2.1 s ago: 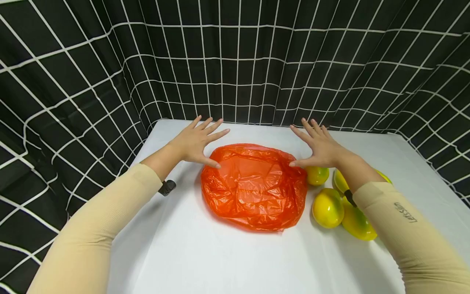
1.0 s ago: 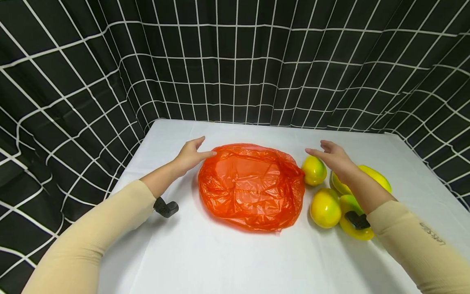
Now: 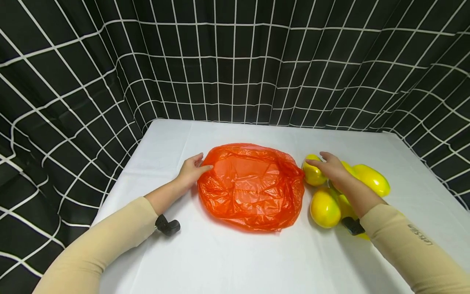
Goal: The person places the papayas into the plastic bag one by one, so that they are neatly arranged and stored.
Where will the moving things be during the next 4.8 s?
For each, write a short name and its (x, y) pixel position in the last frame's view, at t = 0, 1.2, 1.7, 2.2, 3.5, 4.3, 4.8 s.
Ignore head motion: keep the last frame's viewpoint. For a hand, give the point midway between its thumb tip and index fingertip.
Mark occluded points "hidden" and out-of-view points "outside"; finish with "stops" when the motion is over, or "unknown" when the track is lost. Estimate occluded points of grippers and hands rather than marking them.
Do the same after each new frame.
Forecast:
yellow-green papaya: (314, 171) (312, 169) (313, 165) (309, 152) (248, 141) (224, 151) (218, 159)
right hand: (319, 156) (320, 161) (322, 156) (319, 143) (256, 132) (231, 144) (224, 150)

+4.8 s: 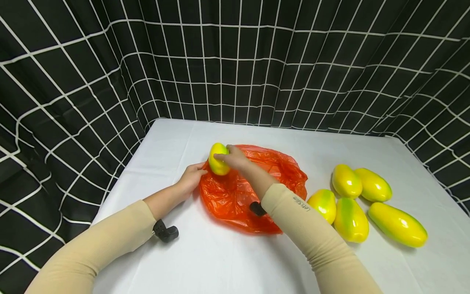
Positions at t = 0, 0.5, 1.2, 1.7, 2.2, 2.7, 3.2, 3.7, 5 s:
right hand: (226, 151) (225, 155) (225, 156) (238, 139) (269, 141) (321, 143) (344, 166) (338, 182) (329, 196)

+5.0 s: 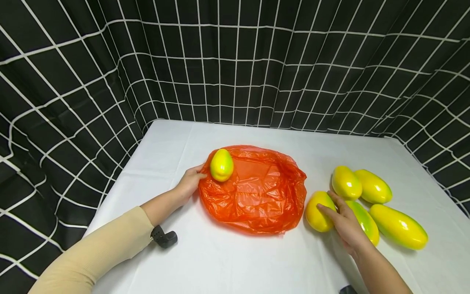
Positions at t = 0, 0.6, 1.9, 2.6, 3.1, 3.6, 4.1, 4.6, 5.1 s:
yellow-green papaya: (321, 212) (322, 208) (235, 176) (217, 188) (215, 195) stops
right hand: (329, 197) (330, 193) (238, 163) (219, 175) (217, 182) (215, 186) (216, 185) (216, 184) (220, 182)

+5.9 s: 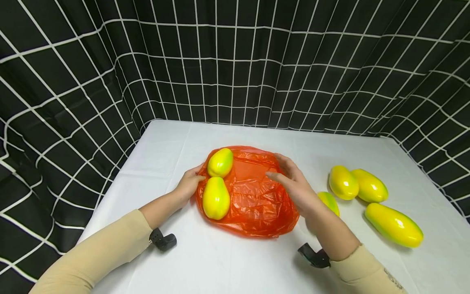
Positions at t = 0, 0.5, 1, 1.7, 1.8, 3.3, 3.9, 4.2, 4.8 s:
yellow-green papaya: (328, 205) (328, 205) (328, 205) (328, 205) (328, 205) (324, 214) (327, 207) (318, 199) (273, 183)
right hand: (276, 163) (329, 166) (349, 186) (346, 199) (345, 199) (336, 200) (341, 195) (330, 185) (283, 169)

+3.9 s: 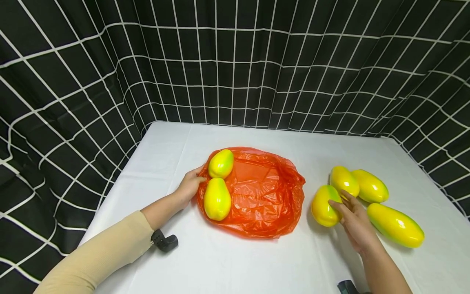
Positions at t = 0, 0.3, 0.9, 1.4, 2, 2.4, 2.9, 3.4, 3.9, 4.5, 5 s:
yellow-green papaya: (326, 206) (317, 197) (273, 182) (248, 187) (241, 192) (239, 195) (238, 197) (238, 197) (237, 197) (237, 195) (239, 200)
right hand: (341, 195) (330, 186) (284, 170) (257, 176) (248, 178) (246, 182) (245, 184) (243, 185) (241, 185) (240, 183) (244, 189)

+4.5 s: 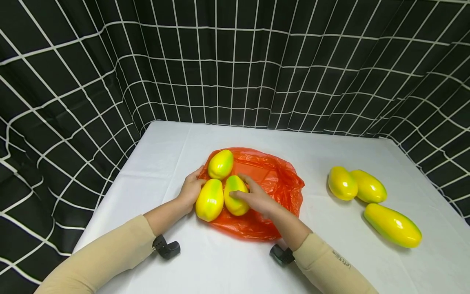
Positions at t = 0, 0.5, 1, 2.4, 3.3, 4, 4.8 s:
yellow-green papaya: (236, 195) (238, 200) (245, 201) stops
yellow-green papaya: (342, 183) (342, 183) (342, 183) (341, 182) (339, 182) (338, 180) (275, 159)
right hand: (239, 183) (243, 189) (248, 189) (345, 172) (345, 174) (347, 172) (285, 149)

